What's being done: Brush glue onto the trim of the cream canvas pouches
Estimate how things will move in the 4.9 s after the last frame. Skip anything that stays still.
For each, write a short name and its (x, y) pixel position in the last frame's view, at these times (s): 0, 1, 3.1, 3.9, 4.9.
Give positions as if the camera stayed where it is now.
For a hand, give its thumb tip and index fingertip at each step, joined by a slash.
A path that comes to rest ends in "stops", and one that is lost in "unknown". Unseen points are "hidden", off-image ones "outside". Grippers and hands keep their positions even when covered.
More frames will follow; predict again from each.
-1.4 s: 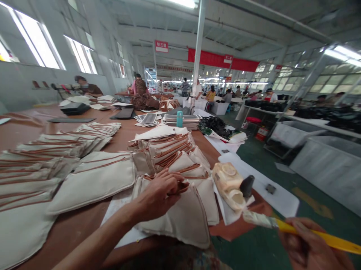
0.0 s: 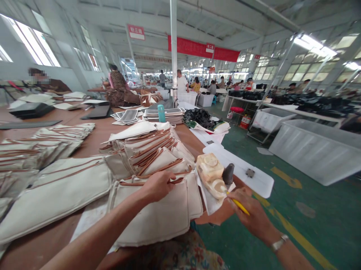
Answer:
yellow-handled glue brush: (236, 202) (235, 205) (252, 194) (245, 183) (243, 188)
cream canvas pouch with brown trim: (151, 214) (153, 230) (153, 203) (166, 217) (163, 238)
left hand: (171, 186)/(175, 183) (172, 207)/(177, 210) (147, 170)/(147, 175) (179, 188)/(187, 183) (178, 217)/(183, 216)
right hand: (233, 201)/(228, 198) (218, 197)/(216, 198) (251, 187)/(250, 194) (238, 176)/(238, 179) (231, 181)/(229, 188)

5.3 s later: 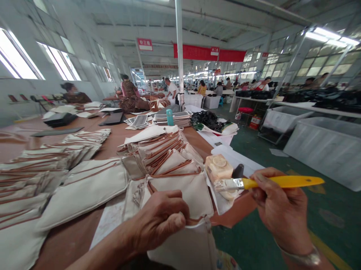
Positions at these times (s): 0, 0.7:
yellow-handled glue brush: (268, 182) (263, 191)
cream canvas pouch with brown trim: (178, 240) (162, 214)
right hand: (255, 173)/(255, 178) (251, 181)/(252, 185)

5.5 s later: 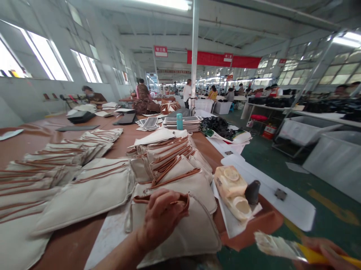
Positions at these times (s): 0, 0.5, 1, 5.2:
cream canvas pouch with brown trim: (182, 231) (152, 267) (167, 254) (177, 222)
left hand: (183, 208)/(183, 209) (167, 247)/(159, 249) (178, 233)/(177, 231) (195, 187)/(191, 187)

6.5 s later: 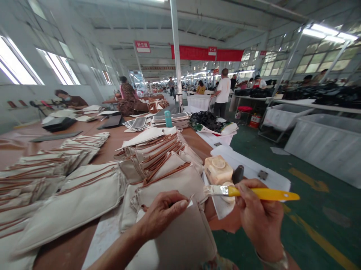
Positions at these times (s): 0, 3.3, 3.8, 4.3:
cream canvas pouch with brown trim: (176, 238) (172, 203) (187, 222) (189, 238)
left hand: (190, 206)/(191, 212) (188, 178)/(189, 175) (200, 191)/(196, 194) (205, 213)/(200, 216)

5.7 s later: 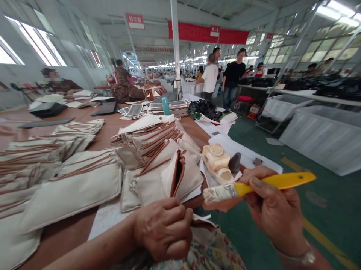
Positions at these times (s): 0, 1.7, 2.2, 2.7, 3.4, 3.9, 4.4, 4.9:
yellow-handled glue brush: (259, 186) hidden hidden (250, 175) (252, 181) (254, 185) (225, 175) (251, 177)
cream canvas pouch with brown trim: (173, 191) (155, 197) (111, 222) (150, 183) (158, 192) (155, 195) (165, 206) (168, 210)
left hand: (185, 236)/(186, 235) (181, 233)/(180, 242) (187, 230)/(179, 235) (137, 122)/(153, 141) (169, 161)/(166, 161) (174, 165)/(172, 168) (182, 186)/(177, 187) (185, 195)/(181, 186)

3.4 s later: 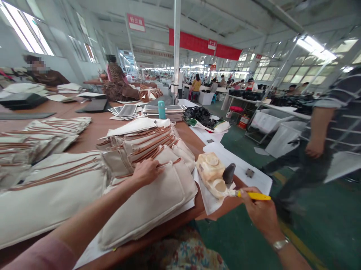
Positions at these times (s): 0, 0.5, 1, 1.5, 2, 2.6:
yellow-handled glue brush: (248, 195) (252, 201) (227, 192) (253, 195) (267, 213) (276, 223)
cream canvas pouch with brown trim: (148, 205) (146, 210) (159, 227) (161, 231) (154, 225) (151, 228)
left hand: (163, 170)/(159, 169) (169, 175)/(166, 178) (179, 202)/(173, 203) (181, 211)/(177, 201) (176, 210)/(178, 209) (177, 216)/(176, 219)
right hand: (242, 191)/(241, 193) (245, 197)/(243, 194) (221, 187)/(218, 193) (242, 187)/(236, 190) (255, 205)/(252, 207) (263, 212)/(258, 212)

